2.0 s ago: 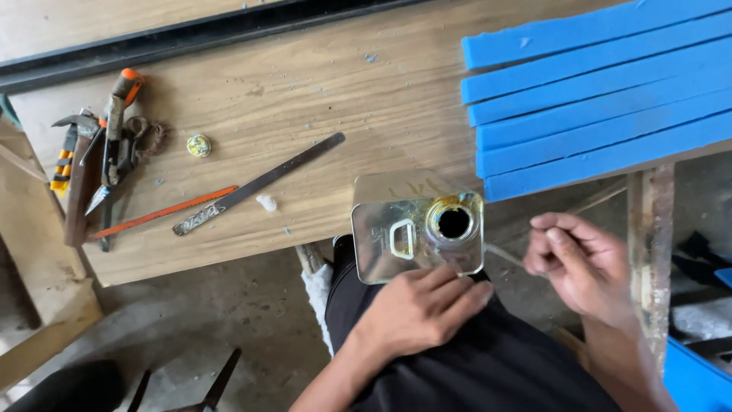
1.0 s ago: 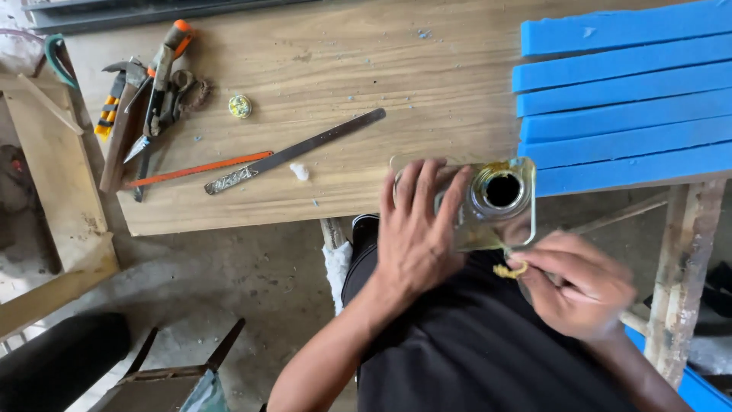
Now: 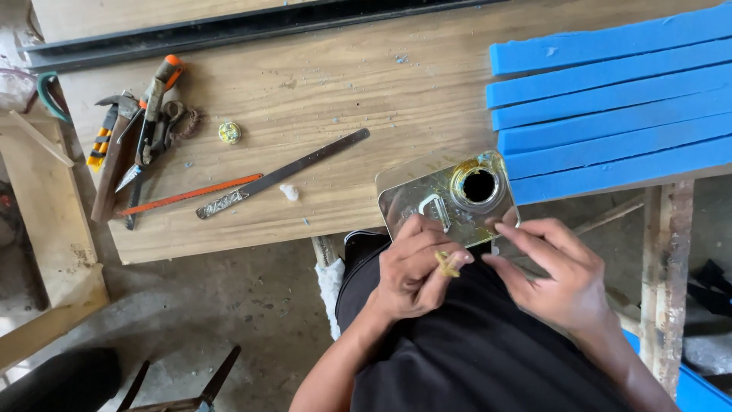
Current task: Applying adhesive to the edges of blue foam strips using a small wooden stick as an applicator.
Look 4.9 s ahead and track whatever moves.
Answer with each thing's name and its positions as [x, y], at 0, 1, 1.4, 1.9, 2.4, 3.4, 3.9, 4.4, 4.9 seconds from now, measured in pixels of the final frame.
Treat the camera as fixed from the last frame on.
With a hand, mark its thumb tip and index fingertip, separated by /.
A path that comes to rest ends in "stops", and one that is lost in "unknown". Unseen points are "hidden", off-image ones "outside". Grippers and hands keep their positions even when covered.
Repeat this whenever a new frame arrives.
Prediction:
open metal adhesive can: [447, 199] [426, 199] [422, 199] [434, 198] [430, 203] [435, 201] [435, 198] [439, 209] [457, 192]
yellowish strand of dried glue: [447, 264] [438, 243] [469, 232] [459, 241] [475, 231] [465, 253] [566, 243] hidden hidden
left hand: [455, 262]/[471, 261] [440, 238]/[438, 243] [468, 245]/[456, 238] [465, 246]/[450, 249] [469, 250]/[464, 238] [466, 256]/[462, 257] [477, 236]/[471, 234] [495, 284]/[505, 264] [444, 192]/[440, 186]
right hand: [488, 253]/[497, 229] [488, 238]/[497, 241] [502, 242]/[498, 251] [489, 241]/[493, 236] [499, 236]/[495, 237] [480, 241]/[477, 235] [529, 253]/[530, 266] [508, 297]/[499, 272] [489, 177]/[494, 162]

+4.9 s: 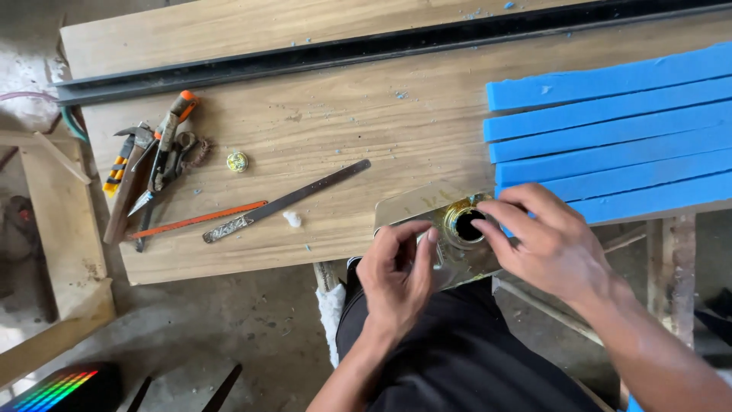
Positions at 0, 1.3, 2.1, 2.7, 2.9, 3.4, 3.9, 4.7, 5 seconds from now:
open metal adhesive can: [444, 235] [405, 223] [374, 221] [411, 214] [414, 213] [426, 216] [426, 228] [435, 240] [441, 240]
left hand: [432, 235]/[428, 228] [415, 232]/[410, 232] [413, 235]/[403, 227] [443, 237]/[442, 228] [438, 221]/[439, 224] [435, 212]/[435, 220] [431, 214]/[432, 220] [447, 208]/[447, 211] [449, 211]/[446, 213]
right hand: [476, 220]/[480, 207] [450, 233]/[455, 235] [462, 226]/[464, 230] [463, 231]/[466, 214] [471, 231]/[476, 200] [447, 208]/[441, 208] [444, 221]/[443, 216] [450, 183]/[457, 187] [457, 181]/[462, 185]

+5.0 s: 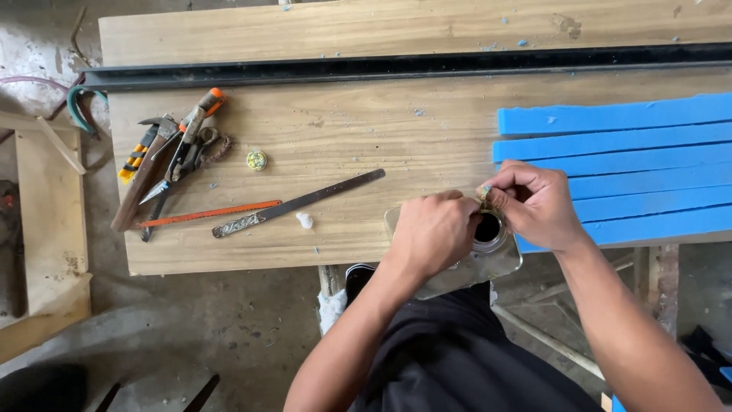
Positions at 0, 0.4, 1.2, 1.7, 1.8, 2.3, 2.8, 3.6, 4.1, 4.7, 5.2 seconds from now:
open metal adhesive can: [461, 245] [463, 246] [461, 248] [466, 248] [466, 247] [468, 253] [462, 249] [471, 248] stops
yellowish strand of dried glue: [485, 199] [486, 200] [479, 202] [481, 201] [484, 200] [476, 203] [471, 208] [485, 205] [482, 203] [481, 203] [494, 199]
left hand: [471, 218]/[467, 220] [470, 200]/[470, 199] [478, 215]/[474, 189] [471, 203]/[476, 202] [471, 202]/[475, 200] [463, 204]/[473, 207] [470, 220]/[467, 187] [474, 212]/[480, 204] [471, 209]/[479, 204] [474, 208]/[487, 191] [476, 207]/[487, 199]
right hand: [483, 189]/[486, 195] [484, 206]/[483, 191] [490, 185]/[492, 194] [488, 192]/[490, 196] [495, 203]/[491, 195] [480, 200]/[471, 199] [482, 192]/[480, 198] [489, 215]/[500, 176] [484, 194]/[487, 199] [497, 203]/[493, 196] [485, 207]/[492, 190]

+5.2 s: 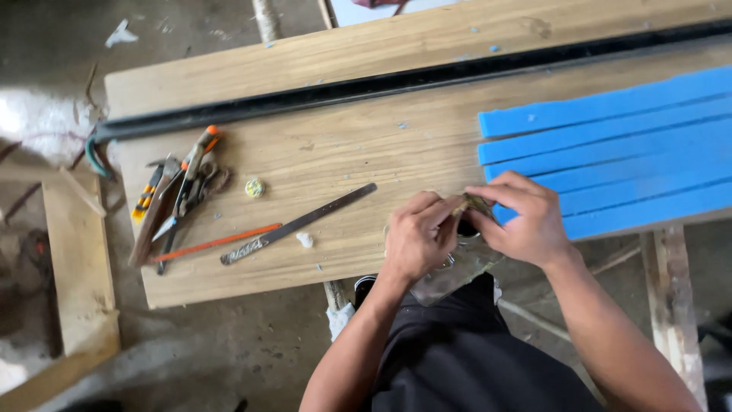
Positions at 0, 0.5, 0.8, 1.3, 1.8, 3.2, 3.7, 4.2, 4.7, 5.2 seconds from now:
open metal adhesive can: [456, 252] [455, 256] [461, 255] [455, 247] [449, 252] [454, 254] [456, 253] [455, 251] [456, 248] [449, 233]
yellowish strand of dried glue: [470, 201] [460, 206] [471, 197] [437, 201] [436, 207] [447, 198] [436, 200] [437, 196] [424, 189] [434, 190]
left hand: [455, 210]/[464, 202] [455, 208]/[464, 201] [470, 211]/[465, 180] [432, 209]/[430, 218] [436, 210]/[432, 201] [435, 205]/[440, 217] [433, 206]/[440, 208] [434, 201]/[432, 230] [441, 192]/[424, 226] [434, 190]/[436, 207]
right hand: [463, 210]/[465, 194] [467, 192]/[468, 198] [490, 184]/[491, 193] [481, 225]/[479, 199] [447, 200]/[449, 204] [439, 208]/[437, 188] [442, 197]/[441, 203] [446, 174]/[448, 183] [426, 175]/[427, 185] [454, 199]/[442, 193]

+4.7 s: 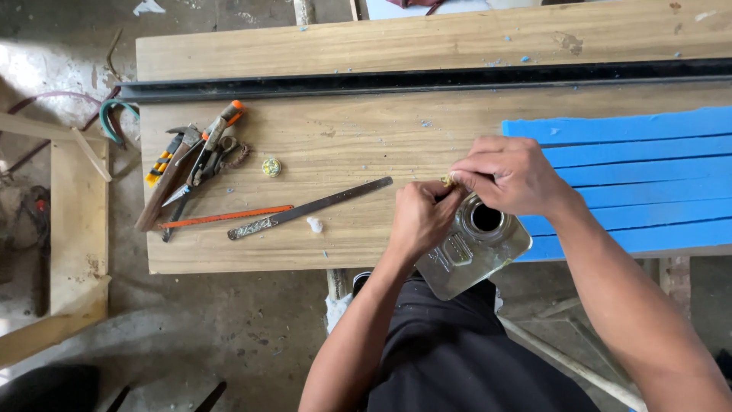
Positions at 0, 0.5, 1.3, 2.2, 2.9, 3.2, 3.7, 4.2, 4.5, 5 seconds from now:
open metal adhesive can: [471, 244] [468, 227] [466, 194] [468, 208] [460, 211] [460, 217] [447, 208] [469, 224] [462, 235] [462, 235]
yellowish strand of dried glue: [448, 181] [457, 184] [446, 170] [449, 167] [467, 163] [454, 168] [442, 168] [472, 210] [487, 214] [449, 194]
left hand: [463, 187]/[442, 219] [458, 183]/[457, 200] [454, 173]/[454, 192] [461, 170]/[464, 170] [459, 174]/[462, 162] [451, 169]/[448, 189] [438, 197]/[435, 187] [457, 209]/[459, 196] [447, 203]/[446, 202] [402, 195]/[416, 200]
right hand: [454, 165]/[453, 175] [475, 196]/[463, 189] [451, 145]/[451, 156] [450, 144]/[448, 151] [468, 131]/[471, 141] [442, 155]/[443, 153] [465, 150]/[464, 158] [553, 220]/[550, 224] [574, 238]/[569, 241] [547, 226]/[536, 213]

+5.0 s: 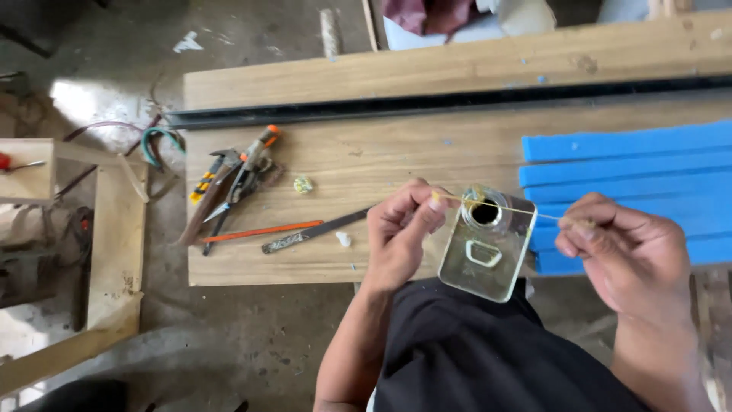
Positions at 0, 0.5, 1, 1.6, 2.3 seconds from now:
yellowish strand of dried glue: [478, 200] [300, 307] hidden hidden hidden
left hand: [436, 201]/[448, 205] [290, 325]/[271, 288] [272, 380]/[270, 365] [277, 370]/[260, 360] outside
right hand: [572, 226]/[561, 215] [362, 341]/[317, 279] [313, 408]/[276, 382] [314, 267]/[318, 270] [310, 347]/[290, 350]

